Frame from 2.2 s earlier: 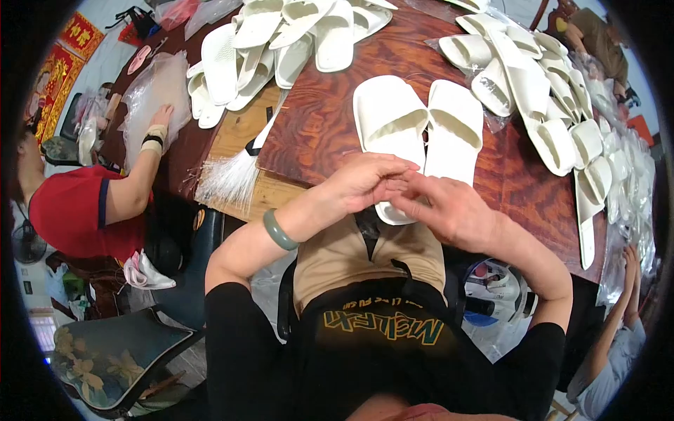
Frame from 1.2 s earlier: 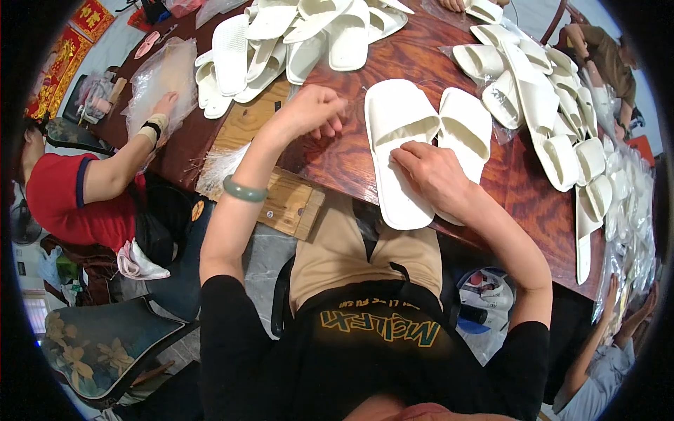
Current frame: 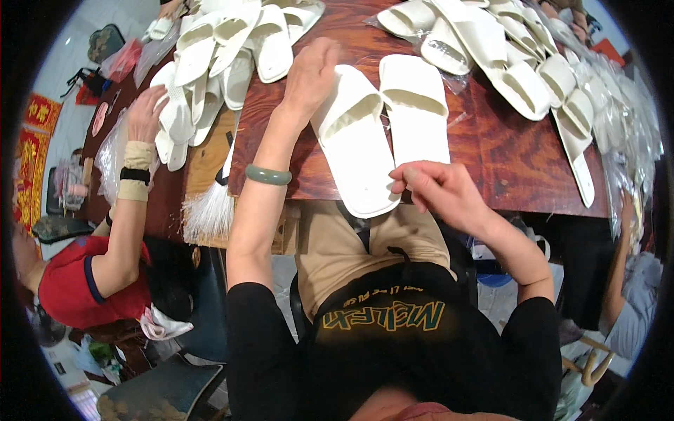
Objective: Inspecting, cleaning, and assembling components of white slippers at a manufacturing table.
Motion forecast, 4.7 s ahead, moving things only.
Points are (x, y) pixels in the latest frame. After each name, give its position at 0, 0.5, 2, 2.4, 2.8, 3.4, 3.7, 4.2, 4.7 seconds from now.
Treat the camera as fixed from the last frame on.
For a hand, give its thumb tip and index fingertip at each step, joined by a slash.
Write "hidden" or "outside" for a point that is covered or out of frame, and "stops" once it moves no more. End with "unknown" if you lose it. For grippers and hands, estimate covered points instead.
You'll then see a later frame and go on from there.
thin plastic tag string: hidden hidden (385, 37) (366, 59) (373, 38) (364, 58) (365, 60) (368, 64) (367, 65)
left hand: (330, 48)/(331, 50) (393, 52)/(387, 62) (378, 35)/(379, 41) (369, 33)/(374, 38) (359, 35)/(365, 39) (360, 33)/(365, 40) (361, 36)/(367, 42) (367, 45)/(374, 48) (371, 46)/(377, 52)
right hand: (408, 170)/(391, 176) (412, 150)/(413, 165) (402, 61)/(404, 54) (372, 67)/(370, 65) (386, 51)/(380, 51) (376, 65)/(372, 61) (377, 66)/(373, 62) stops

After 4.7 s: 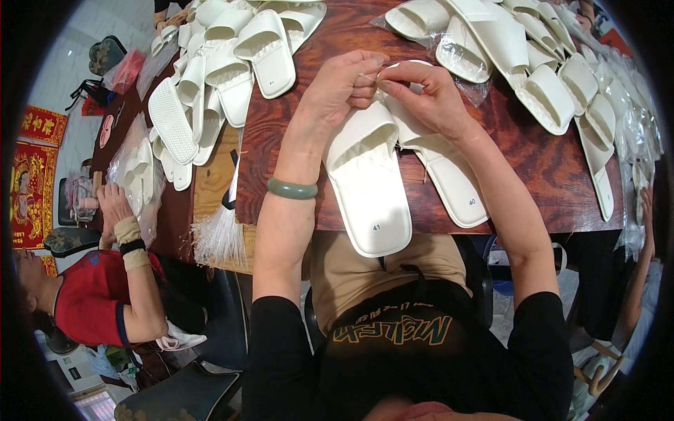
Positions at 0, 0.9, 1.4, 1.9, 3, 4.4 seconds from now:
thin plastic tag string: (377, 78) (381, 63) (388, 59) (390, 60) (393, 56) hidden
left hand: (380, 56)/(387, 60) (362, 43)/(370, 48) (382, 52)/(385, 52) (383, 53)/(385, 54) (387, 57)/(388, 52) outside
right hand: (387, 85)/(381, 77) (389, 69)/(381, 68) (397, 61)/(393, 61) (397, 62)/(395, 63) (400, 58)/(398, 60) (418, 60)/(411, 58)

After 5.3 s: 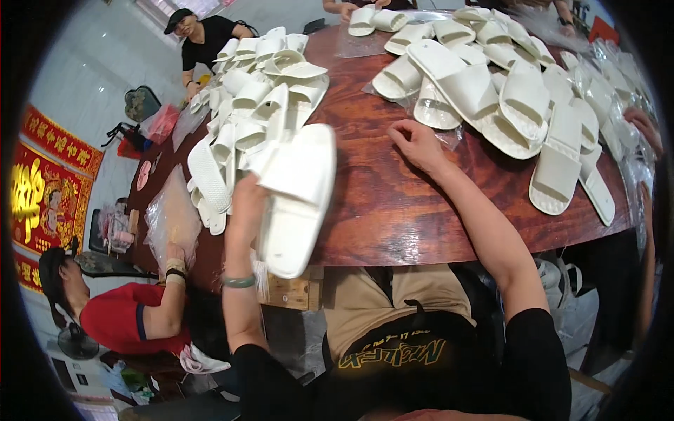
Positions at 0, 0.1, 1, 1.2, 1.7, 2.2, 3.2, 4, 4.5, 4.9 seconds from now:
white slipper, size 41: (299, 198) (267, 203) (245, 177) (238, 186) (251, 178) (251, 178) hidden hidden hidden hidden
white slipper, size 40: (274, 137) (243, 143) (204, 188) (195, 194) hidden hidden hidden hidden hidden hidden
white slipper: (556, 160) (556, 160) (556, 160) (556, 160) (556, 160) (550, 173) (374, 220) (361, 192) stops
white slipper: hidden hidden hidden hidden hidden hidden (386, 164) (393, 177) (403, 169) (396, 171)
thin plastic tag string: hidden hidden hidden hidden hidden hidden (288, 310) (394, 242) (398, 236) (394, 221)
left hand: (264, 186)/(273, 170) (232, 189)/(238, 173) (231, 183)/(226, 190) (223, 195)/(218, 205) (433, 308)/(454, 316) (386, 133)/(398, 136) (283, 139)/(301, 138) (403, 257)/(419, 264) (387, 236)/(404, 237) (376, 195)/(389, 191)
right hand: (390, 130)/(392, 130) (383, 135)/(385, 131) (391, 137)/(392, 135) (383, 140)/(384, 138) (377, 147)/(376, 141) (539, 162)/(546, 136) (415, 202)/(409, 174) (395, 232)/(391, 234) (397, 182)/(400, 173) (413, 248)/(384, 236)

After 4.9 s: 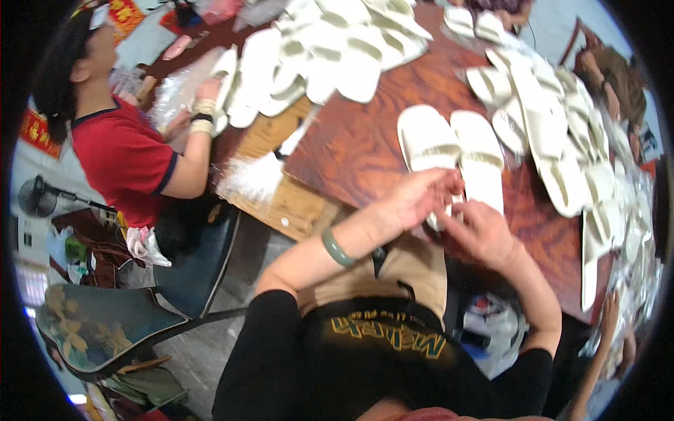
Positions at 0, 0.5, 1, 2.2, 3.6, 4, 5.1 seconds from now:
white slipper: (430, 153) (430, 153) (432, 163) (433, 173) stops
thin plastic tag string: (451, 202) hidden hidden hidden (480, 117) (479, 111) (474, 102)
left hand: (444, 171)/(455, 174) (447, 164)/(457, 165) (384, 128)/(372, 136) (434, 108)/(432, 111) (467, 113)/(464, 114) (469, 119)/(466, 122) (461, 104)/(459, 105)
right hand: (454, 235)/(442, 211) (453, 198)/(442, 179) (446, 170)/(444, 161) (468, 191)/(465, 178) (494, 207)/(494, 206) (484, 183)/(485, 186) (484, 159)/(486, 161)

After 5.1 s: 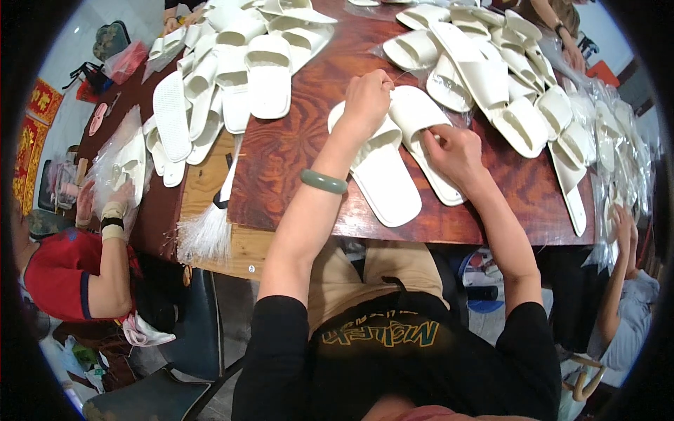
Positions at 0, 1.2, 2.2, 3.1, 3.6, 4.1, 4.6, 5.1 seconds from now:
white slipper: (427, 137) (426, 171) stops
thin plastic tag string: (402, 76) (419, 73) (423, 96) (428, 99) (431, 103) (431, 104) (428, 103) hidden
left hand: (388, 82)/(387, 84) (403, 72)/(409, 75) (418, 90)/(421, 97) (423, 95)/(425, 98) (428, 100)/(424, 108) (426, 103)/(423, 108) (425, 102)/(424, 107) (356, 50)/(356, 41)
right hand: (431, 132)/(433, 134) (424, 94)/(416, 91) (429, 106)/(422, 103) (434, 105)/(425, 104) (434, 112)/(429, 107) (435, 112)/(429, 108) (432, 110)/(426, 107) (433, 103)/(430, 99)

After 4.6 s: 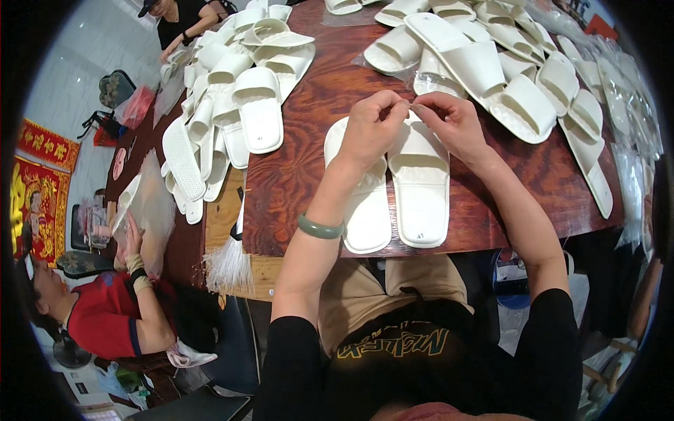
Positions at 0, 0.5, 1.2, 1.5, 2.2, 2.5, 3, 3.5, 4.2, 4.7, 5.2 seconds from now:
white slipper: (362, 192) (362, 192) (363, 166) (317, 189) (194, 161) (189, 177) (189, 177) (189, 177) (189, 177) hidden hidden
white slipper: (419, 179) (419, 179) (420, 174) (255, 145) (219, 165) (220, 166) (220, 166) (220, 166) (220, 166) hidden hidden
white slipper: hidden hidden (574, 152) (574, 152) (574, 152) (574, 152) (561, 161) (531, 187) (355, 200) (355, 200) (395, 204)
white slipper: hidden hidden hidden hidden hidden hidden hidden (518, 110) (417, 149) stops
thin plastic tag string: hidden hidden hidden hidden hidden hidden hidden hidden (297, 266) (463, 271) (358, 155)
left hand: (405, 104)/(407, 110) (304, 78)/(303, 68) (393, 155)/(376, 165) (287, 183)/(285, 183) (203, 170)/(199, 174) (263, 125)/(267, 126) (356, 114)/(351, 129) (317, 94)/(324, 113) (399, 233)/(373, 160) (430, 291)/(438, 275) (358, 170)/(366, 162)
right hand: (415, 111)/(410, 108) (421, 101)/(418, 96) (424, 103)/(418, 100) (416, 104)/(412, 104) (400, 120)/(402, 120) (442, 111)/(442, 89) (558, 131)/(556, 99) (550, 152)/(537, 134) (398, 239)/(385, 224) (560, 117)/(546, 109) (420, 184)/(417, 177)

